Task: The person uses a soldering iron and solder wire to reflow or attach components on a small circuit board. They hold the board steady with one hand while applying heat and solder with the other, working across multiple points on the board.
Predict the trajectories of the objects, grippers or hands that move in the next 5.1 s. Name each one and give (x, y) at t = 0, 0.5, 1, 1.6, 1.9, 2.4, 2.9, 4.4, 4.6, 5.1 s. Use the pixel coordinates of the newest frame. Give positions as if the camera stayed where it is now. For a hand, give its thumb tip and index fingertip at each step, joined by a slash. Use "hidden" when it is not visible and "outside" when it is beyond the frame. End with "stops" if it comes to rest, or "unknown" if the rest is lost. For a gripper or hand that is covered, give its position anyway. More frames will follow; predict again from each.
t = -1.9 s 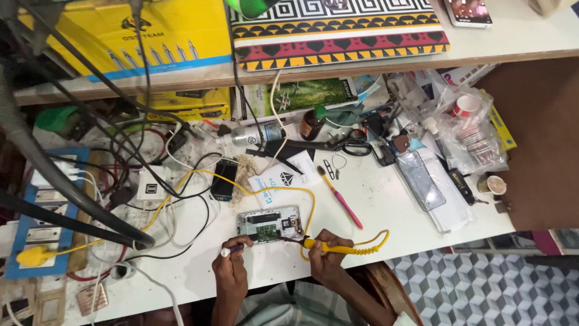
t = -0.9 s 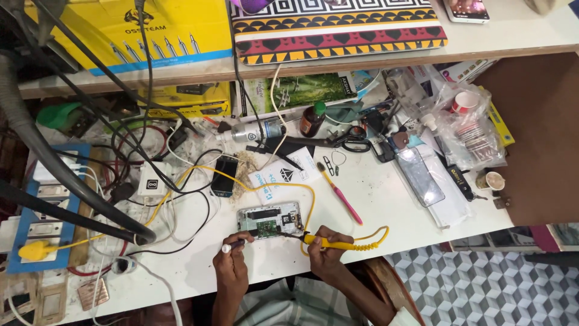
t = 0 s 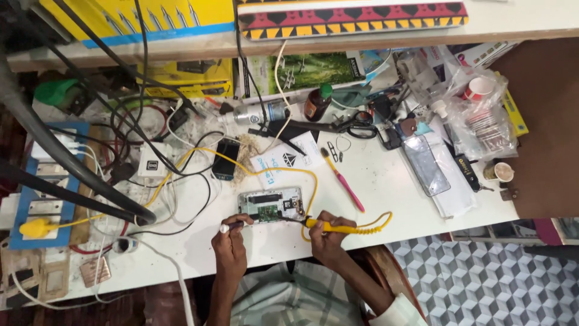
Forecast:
purple screwdriver with white cap: (233, 226) (234, 229) (233, 229) (233, 231) (232, 238) (235, 239) (235, 241) (240, 238) stops
left hand: (235, 226)/(242, 223) (236, 229)/(245, 225) (235, 230)/(244, 226) (236, 233)/(244, 229) (235, 235)/(243, 232) (236, 237)/(244, 230) stops
right hand: (318, 222)/(329, 224) (317, 223)/(329, 224) (316, 222)/(329, 222) (323, 227)/(333, 226) (320, 225)/(331, 223) (324, 226)/(332, 223) (313, 230)/(315, 238) (317, 227)/(330, 229) stops

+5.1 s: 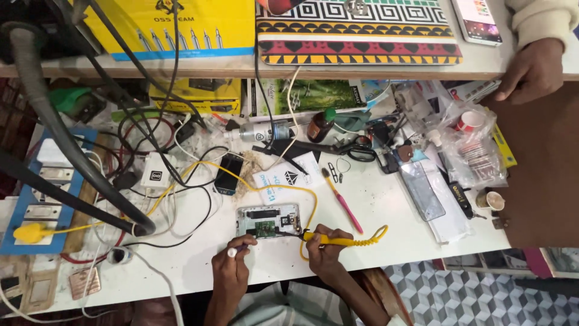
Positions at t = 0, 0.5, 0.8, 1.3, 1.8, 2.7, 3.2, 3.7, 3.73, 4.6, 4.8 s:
yellow soldering iron: (324, 239) (321, 249) (320, 245) (338, 233) (340, 224) (337, 225) (330, 226) (330, 228) (330, 231) (323, 235) (316, 235)
left hand: (238, 246)/(246, 242) (238, 246)/(246, 240) (242, 243)/(246, 240) (240, 243)/(247, 239) (239, 241)/(247, 236) (241, 239)/(246, 237) (239, 238)/(246, 234) (241, 239)/(249, 236) (240, 241)/(249, 237) (307, 317)/(311, 304) (312, 309)/(316, 297)
right hand: (315, 238)/(326, 239) (312, 241)/(326, 244) (312, 240)/(323, 242) (336, 229)/(344, 230) (342, 221)/(346, 221) (336, 221)/(335, 222) (330, 219)/(333, 221) (321, 227)/(323, 229) (322, 226)/(324, 229) (320, 229)/(323, 228) (316, 230)/(319, 230)

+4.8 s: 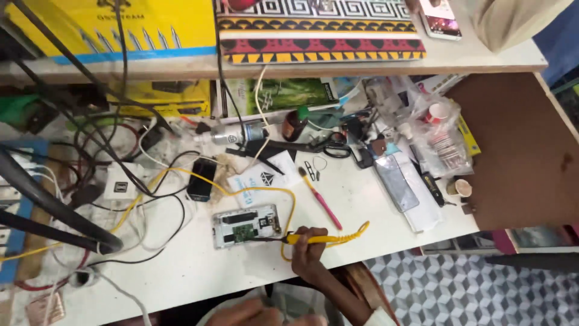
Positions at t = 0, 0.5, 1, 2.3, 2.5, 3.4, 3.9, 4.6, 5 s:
yellow soldering iron: (308, 239) (319, 236) (314, 222) (323, 232) (320, 231) (325, 227) (321, 230) stops
purple screwdriver with white cap: hidden (265, 276) hidden (215, 239) (220, 235) stops
left hand: (301, 316)/(304, 304) (264, 274)/(272, 259) (285, 305)/(286, 296) (215, 236)/(225, 235) (222, 235)/(230, 236) (226, 238)/(234, 234) stops
right hand: (307, 234)/(310, 234) (313, 235)/(315, 234) (315, 223)/(318, 221) (315, 230)/(319, 230) (317, 228)/(322, 228) (324, 226)/(327, 222) (318, 225)/(323, 225) stops

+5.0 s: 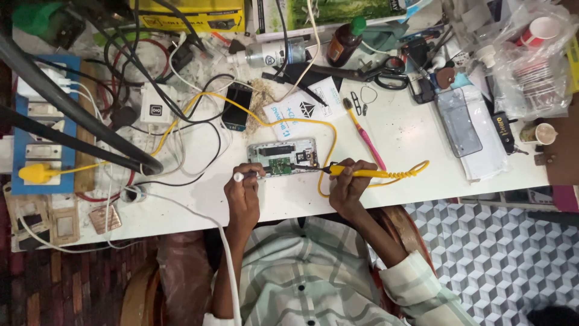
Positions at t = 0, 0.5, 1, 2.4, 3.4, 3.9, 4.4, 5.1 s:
yellow soldering iron: (352, 172) (340, 181) (339, 174) (357, 173) (358, 167) (356, 173) stops
right hand: (346, 168)/(351, 169) (330, 174)/(338, 175) (322, 167)/(317, 155) (354, 165)/(360, 168) (348, 161)/(356, 163) (347, 167)/(357, 169) stops

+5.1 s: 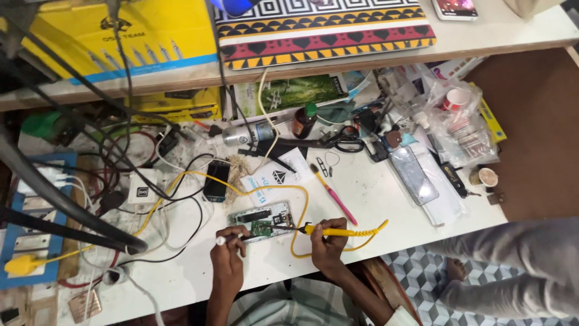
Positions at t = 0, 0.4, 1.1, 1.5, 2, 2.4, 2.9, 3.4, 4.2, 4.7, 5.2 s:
yellow soldering iron: (326, 232) (325, 234) (330, 225) (329, 218) (330, 222) (325, 222) (320, 220) (326, 219) (327, 225) (331, 226) (328, 218)
purple screwdriver with white cap: (230, 238) (222, 244) (226, 246) (231, 242) (235, 247) (236, 248) (232, 244) (232, 238) (229, 237) (222, 234) (233, 235)
left hand: (230, 237)/(240, 233) (226, 240)/(233, 234) (229, 242)/(236, 238) (233, 242)/(241, 236) (233, 244)/(242, 236) (240, 245)/(246, 240) (238, 242)/(245, 238) (236, 240)/(240, 235) (230, 236)/(238, 230) (224, 232)/(233, 225) (235, 238)/(242, 231)
right hand: (317, 225)/(325, 226) (319, 225)/(328, 225) (326, 219)/(334, 219) (323, 215)/(331, 216) (322, 215)/(329, 216) (317, 216)/(325, 218) (314, 216)/(321, 218) (320, 219)/(327, 220) (324, 220)/(330, 221) (327, 216)/(333, 218) (326, 212)/(331, 214)

